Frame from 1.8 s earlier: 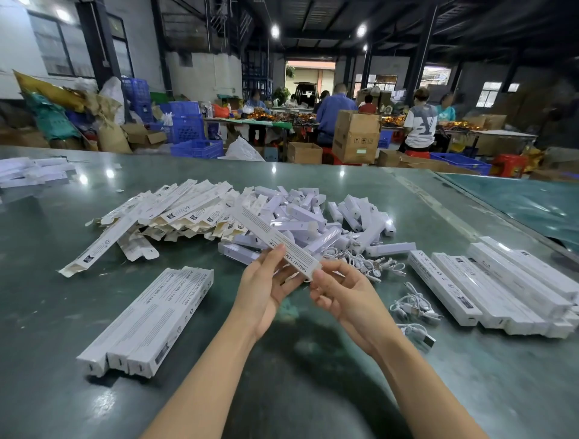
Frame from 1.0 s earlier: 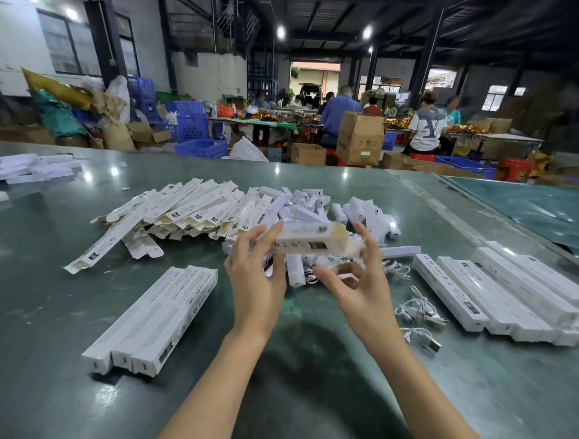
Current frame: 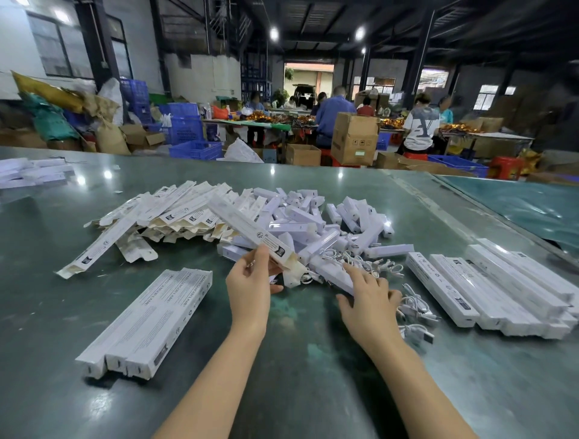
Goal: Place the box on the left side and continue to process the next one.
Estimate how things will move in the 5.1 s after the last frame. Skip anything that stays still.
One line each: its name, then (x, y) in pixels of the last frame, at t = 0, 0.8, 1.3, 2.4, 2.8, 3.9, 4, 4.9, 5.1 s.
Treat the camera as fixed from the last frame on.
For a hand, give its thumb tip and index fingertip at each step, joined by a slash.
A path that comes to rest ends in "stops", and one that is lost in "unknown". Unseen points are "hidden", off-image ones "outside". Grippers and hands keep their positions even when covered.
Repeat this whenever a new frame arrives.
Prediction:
long white printed box: (255, 233) (230, 236) (234, 235) (267, 241) (282, 243) (259, 245) (256, 243) (268, 247) (274, 248)
white lamp bar: (333, 274) (319, 250) (313, 263) (328, 245) hidden hidden hidden hidden hidden
coiled white USB cable: (413, 306) (413, 306) (413, 306) (413, 306) (413, 306) (340, 276) (334, 275) (322, 274) (327, 284)
coiled white USB cable: (401, 310) (401, 310) (401, 310) (401, 310) (401, 310) (364, 321) (360, 322) (314, 328) (314, 328)
left hand: (261, 246)/(269, 254) (248, 244)/(248, 246) (252, 243)/(257, 243) (284, 247)/(291, 247) (301, 254)/(308, 254) (269, 243)/(275, 248) (269, 243)/(276, 248) (272, 243)/(300, 253) (278, 243)/(305, 254)
right hand: (340, 289)/(346, 258) (350, 251)/(344, 245) (337, 259)/(329, 254) (337, 249)/(323, 251) (318, 259)/(300, 271) (334, 285)/(337, 267) (327, 277)/(334, 266) (335, 256)/(323, 269) (324, 257)/(313, 263)

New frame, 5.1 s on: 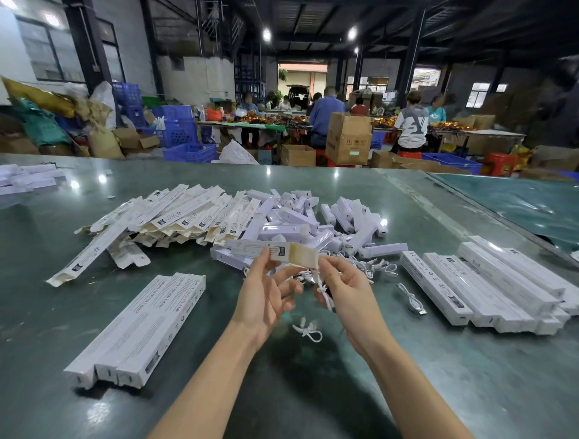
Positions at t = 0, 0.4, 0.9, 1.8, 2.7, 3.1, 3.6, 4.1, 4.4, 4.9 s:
long white printed box: (267, 252) (268, 253) (253, 249) (257, 250) (246, 252) (249, 249) (274, 252) (266, 251) stops
coiled white USB cable: (318, 287) (317, 289) (304, 270) (302, 274) (293, 260) (297, 263) hidden hidden hidden hidden
left hand: (270, 247)/(298, 256) (274, 249)/(290, 263) (257, 243)/(279, 254) (260, 243)/(280, 251) (255, 246)/(270, 254) (262, 246)/(276, 253) (288, 254)/(304, 262) (278, 250)/(291, 257) (285, 252)/(301, 259) (288, 256)/(297, 256)
right hand: (316, 260)/(306, 266) (315, 262)/(314, 280) (316, 266)/(312, 268) (316, 270)/(314, 268) (302, 266)/(305, 264) (304, 270)/(311, 272) (314, 266)/(320, 279) (305, 279)/(317, 256) (315, 269)/(320, 265) (319, 276)/(322, 274)

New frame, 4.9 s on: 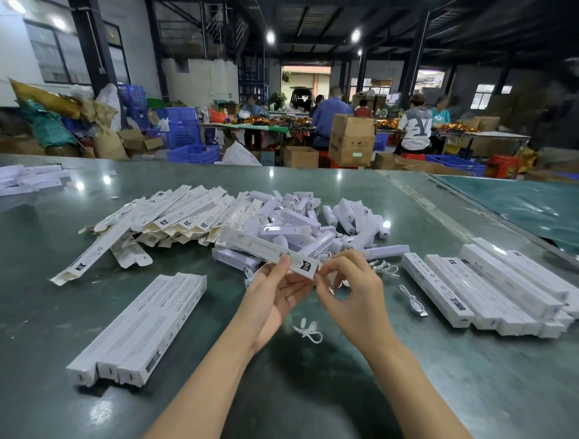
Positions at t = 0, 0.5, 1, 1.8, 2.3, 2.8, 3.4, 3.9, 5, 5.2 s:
long white printed box: (270, 252) (264, 246) (266, 247) (270, 246) (277, 248) (282, 262) (293, 265) (309, 266) stops
left hand: (289, 256)/(298, 256) (282, 251)/(292, 248) (283, 251)/(292, 247) (285, 253)/(296, 248) (283, 251)/(291, 243) (239, 240)/(255, 245) (252, 243)/(261, 242) (267, 251)/(276, 237) (275, 258)/(267, 234) (271, 258)/(267, 236)
right hand: (319, 276)/(323, 275) (312, 264)/(313, 253) (315, 265)/(311, 258) (314, 267)/(315, 261) (326, 262)/(326, 251) (322, 284)/(324, 269) (337, 289)/(329, 271) (359, 290)/(341, 261) (358, 288)/(339, 258) (355, 290)/(335, 259)

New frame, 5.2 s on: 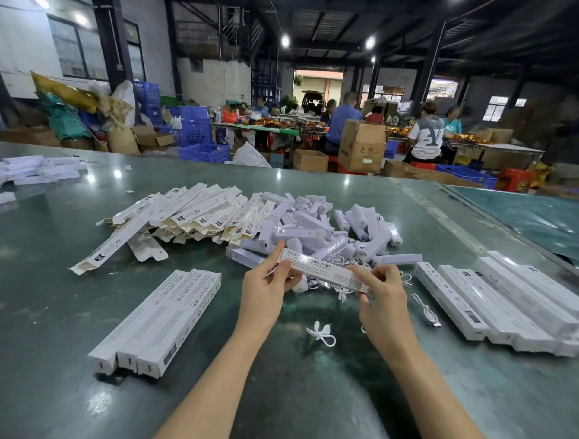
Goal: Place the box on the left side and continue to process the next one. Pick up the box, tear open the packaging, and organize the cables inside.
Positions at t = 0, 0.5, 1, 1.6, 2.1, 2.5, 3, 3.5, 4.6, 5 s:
long white printed box: (323, 270) (313, 265) (236, 282) (189, 322) (202, 323) stops
long white printed box: hidden hidden hidden hidden (235, 211) (234, 212) (238, 186) (345, 241) (319, 261) (294, 252)
left hand: (287, 260)/(283, 238) (288, 258)/(270, 240) (253, 263)/(253, 257) (225, 297)/(229, 271) (240, 233)/(243, 225) (234, 224)/(227, 212) (235, 219)/(229, 210) (296, 261)/(302, 258) (319, 255)/(302, 239) (281, 247)/(277, 239)
right hand: (368, 296)/(350, 264) (348, 298)/(335, 262) (290, 299)/(292, 267) (303, 301)/(299, 281) (307, 290)/(297, 281) (322, 285)/(311, 276) (322, 286)/(312, 276) (342, 272)/(375, 229) (333, 278)/(340, 258) (330, 280)/(343, 259)

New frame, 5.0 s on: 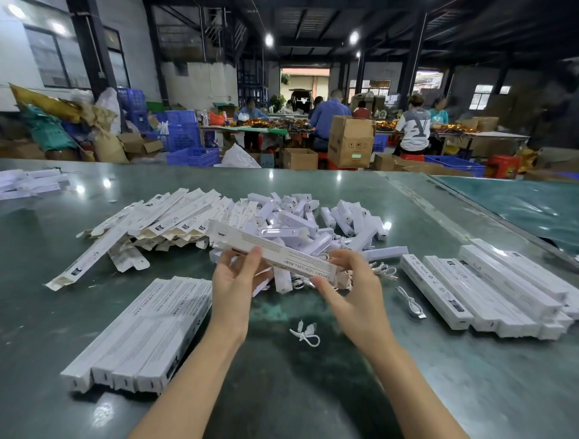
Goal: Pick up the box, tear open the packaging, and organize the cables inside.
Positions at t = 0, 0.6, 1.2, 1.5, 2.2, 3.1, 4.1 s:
long white printed box: (274, 253) (269, 250) (264, 255) (262, 253) (261, 247) (251, 223) (272, 252)
left hand: (259, 249)/(256, 241) (294, 262)/(297, 258) (287, 264)/(293, 260) (286, 264)/(291, 259) (281, 259)/(288, 258) (286, 255)/(281, 247) (275, 251)/(270, 261)
right hand: (311, 280)/(324, 257) (303, 280)/(307, 267) (310, 281)/(310, 282) (309, 274)/(310, 267) (306, 277)/(300, 274) (299, 279)/(299, 266) (286, 286)/(292, 268)

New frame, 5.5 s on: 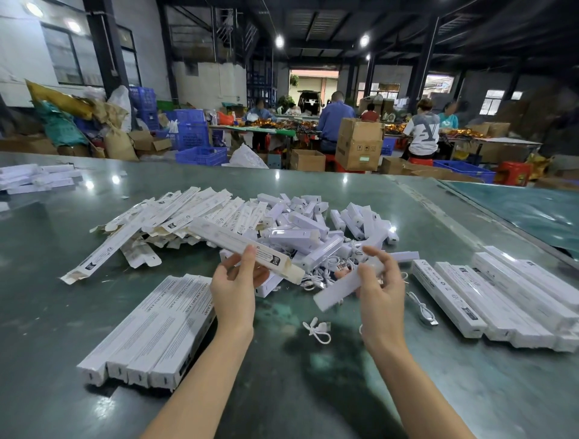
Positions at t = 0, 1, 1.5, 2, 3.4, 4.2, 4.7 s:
long white printed box: (244, 248) (271, 254) (252, 253) (256, 250) (270, 257) (253, 258) (276, 262)
white lamp bar: (348, 284) (335, 283) (339, 281) (338, 271) hidden hidden hidden
coiled white USB cable: (317, 331) (317, 331) (317, 331) (317, 331) (317, 331) (314, 327) (310, 293)
left hand: (249, 245)/(247, 251) (268, 252)/(278, 258) (256, 255)/(261, 254) (263, 253)/(266, 250) (278, 257)/(281, 254) (258, 255)/(266, 254) (276, 260)/(299, 263)
right hand: (359, 267)/(363, 247) (306, 277)/(311, 266) (356, 249)/(347, 239) (357, 251)/(364, 257) (330, 267)/(320, 266) (302, 336)/(319, 331) (301, 300)/(305, 296)

